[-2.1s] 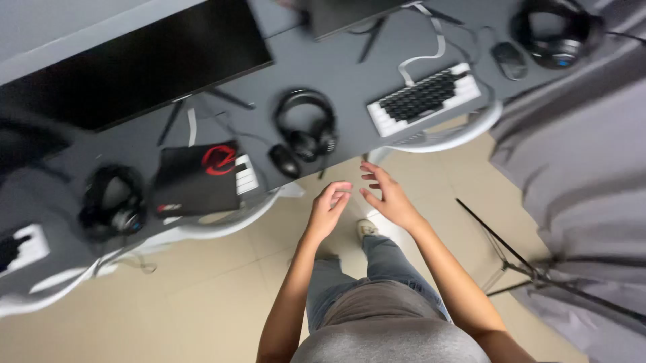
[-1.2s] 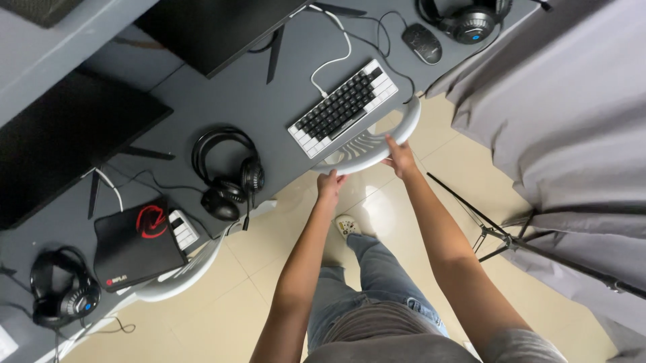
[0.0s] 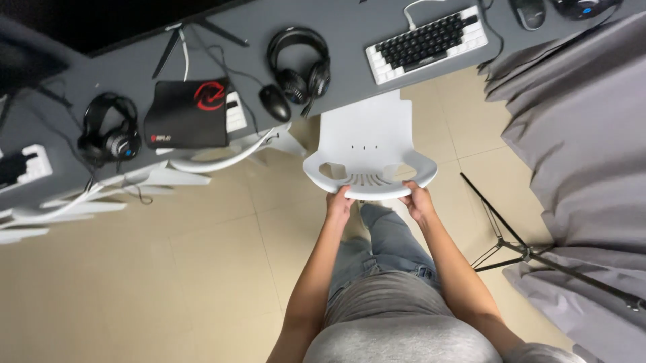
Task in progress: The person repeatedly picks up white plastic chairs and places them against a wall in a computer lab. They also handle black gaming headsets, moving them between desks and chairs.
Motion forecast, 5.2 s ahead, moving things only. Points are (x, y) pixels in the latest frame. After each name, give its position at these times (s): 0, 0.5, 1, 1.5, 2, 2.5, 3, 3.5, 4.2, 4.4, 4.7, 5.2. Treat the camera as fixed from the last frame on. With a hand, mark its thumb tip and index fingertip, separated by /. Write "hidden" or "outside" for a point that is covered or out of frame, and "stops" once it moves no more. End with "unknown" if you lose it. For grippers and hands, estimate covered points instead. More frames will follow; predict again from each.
white plastic chair: (367, 149) (280, 190) (200, 231) (136, 257) (93, 239) (74, 231) outside outside outside outside outside outside
left hand: (348, 185)/(343, 179) (287, 222)/(285, 216) (232, 254)/(231, 251) (188, 273)/(188, 269) (138, 262)/(148, 256) (126, 252)/(136, 246) (46, 295)/(56, 290) outside outside outside outside outside
right hand: (406, 182)/(404, 180) (342, 200)/(340, 200) (266, 211)/(268, 212) (203, 221)/(207, 222) (165, 203)/(169, 202) (143, 186)/(153, 187) (47, 221)/(60, 218) outside outside outside outside outside

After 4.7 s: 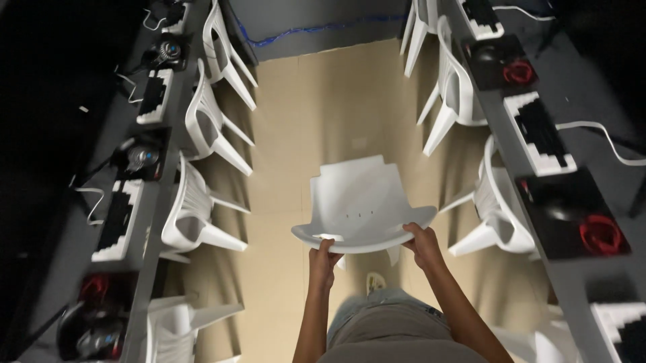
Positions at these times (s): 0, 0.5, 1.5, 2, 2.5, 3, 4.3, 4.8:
white plastic chair: (360, 209) (349, 166) (335, 90) (317, 78) (313, 80) (331, 70) (315, 105) (322, 106)
left hand: (330, 240)/(334, 236) (323, 191)/(326, 190) (317, 107)/(320, 109) (312, 93)/(311, 94) (327, 98)/(324, 97) (345, 68)/(352, 67) (343, 74)/(336, 95) (354, 73)/(357, 85)
right hand: (407, 225)/(403, 224) (392, 173)/(390, 179) (365, 84)/(365, 90) (342, 60)/(341, 67) (330, 63)/(332, 65) (359, 71)/(355, 73) (351, 78)/(343, 82) (357, 86)/(351, 74)

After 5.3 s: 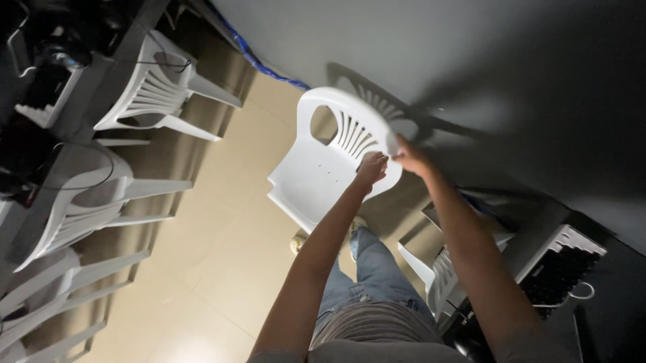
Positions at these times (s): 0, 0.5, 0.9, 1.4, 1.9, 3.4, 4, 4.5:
white plastic chair: (331, 159) (338, 152) (358, 117) stops
white plastic chair: (442, 274) (442, 274) (442, 274) (442, 274) (478, 261) (373, 284) (362, 294) (333, 339)
left hand: (388, 158)/(386, 162) (345, 178)/(346, 174) (365, 212)/(368, 207) (406, 250)/(410, 252) (434, 266)/(434, 262) (323, 273)/(327, 274) (315, 272)/(322, 268) (305, 300)/(317, 290)
right hand: (389, 158)/(394, 136) (394, 162)/(415, 137) (386, 229)/(398, 202) (465, 283)/(491, 276) (448, 296)/(460, 281) (309, 289)/(320, 282) (299, 294)/(314, 283) (268, 313)/(310, 307)

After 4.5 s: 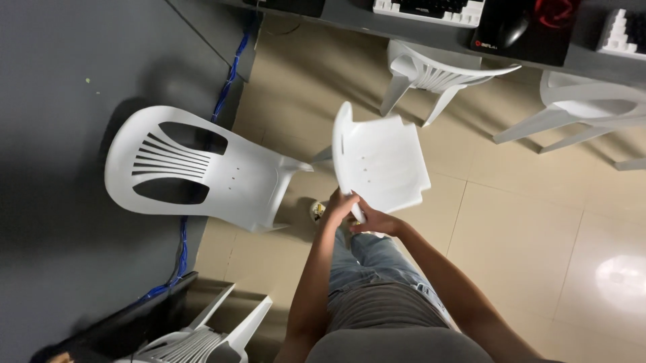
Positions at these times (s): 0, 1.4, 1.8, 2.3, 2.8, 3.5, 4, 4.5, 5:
white plastic chair: (371, 164) (388, 184) (385, 196) (357, 201) (261, 237) (171, 268) (202, 224) (213, 207) (226, 197)
left hand: (357, 197)/(352, 187) (368, 222)/(367, 193) (365, 232)/(362, 194) (329, 249)/(323, 216) (228, 305)/(190, 268) (52, 348)/(9, 335) (127, 252)/(109, 239) (150, 228)/(146, 223) (165, 212)/(165, 211)
right hand: (349, 230)/(352, 191) (370, 163)/(370, 140) (375, 171)/(374, 148) (351, 167)/(357, 131) (248, 173)/(263, 101) (134, 181)/(151, 134) (164, 171)/(186, 150) (185, 160)/(200, 156) (201, 136)/(213, 138)

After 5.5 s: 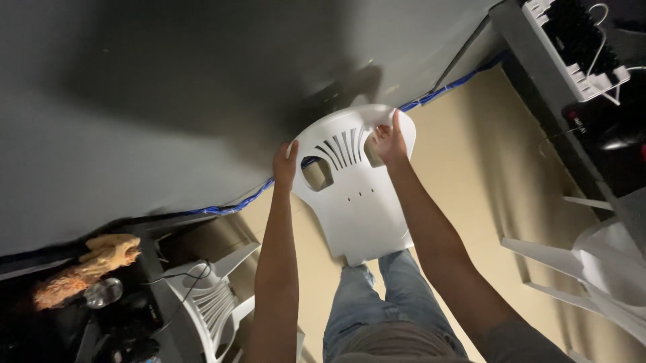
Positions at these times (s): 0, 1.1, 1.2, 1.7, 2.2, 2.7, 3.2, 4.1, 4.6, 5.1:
white plastic chair: (353, 182) (373, 156) (373, 155) (361, 147) (334, 114) (325, 96) (351, 95) (598, 255) stops
white plastic chair: (601, 267) (601, 267) (601, 267) (601, 267) (601, 267) (601, 267) (601, 267) (601, 267) (601, 267) (555, 302)
left hand: (296, 142)/(295, 145) (303, 145)/(302, 155) (301, 144)/(301, 149) (299, 154)/(304, 155) (293, 137)/(298, 139) (290, 135)/(290, 140) (301, 126)/(296, 126) (402, 240)/(411, 237) (462, 258)/(463, 259) (519, 266)/(510, 269)
right hand: (399, 114)/(379, 122) (389, 105)/(379, 113) (388, 106)/(380, 113) (380, 105)/(379, 123) (364, 90)/(370, 102) (323, 127)/(336, 119) (347, 138)/(355, 135) (447, 278)/(448, 271) (487, 318)/(487, 312) (553, 323)/(573, 320)

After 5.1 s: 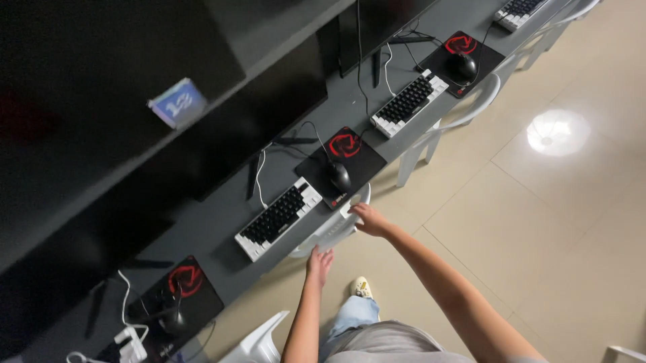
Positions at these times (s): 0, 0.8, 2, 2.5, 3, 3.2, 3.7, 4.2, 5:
white plastic chair: (333, 228) (329, 231) (316, 266) (329, 253) (324, 258) (332, 262) (334, 271) (321, 303) outside
left hand: (316, 244)/(323, 245) (331, 255)/(333, 253) (314, 297)/(315, 298) (349, 282)/(327, 275) (331, 290)/(326, 285) (323, 280)/(320, 280) (327, 312)/(322, 312) outside outside
right hand: (354, 224)/(348, 211) (356, 259)/(349, 249) (334, 295)/(342, 304) (340, 285)/(332, 278) (321, 248)/(311, 250) (321, 249)/(311, 250) (310, 246)/(306, 226) (280, 269)/(271, 269) outside

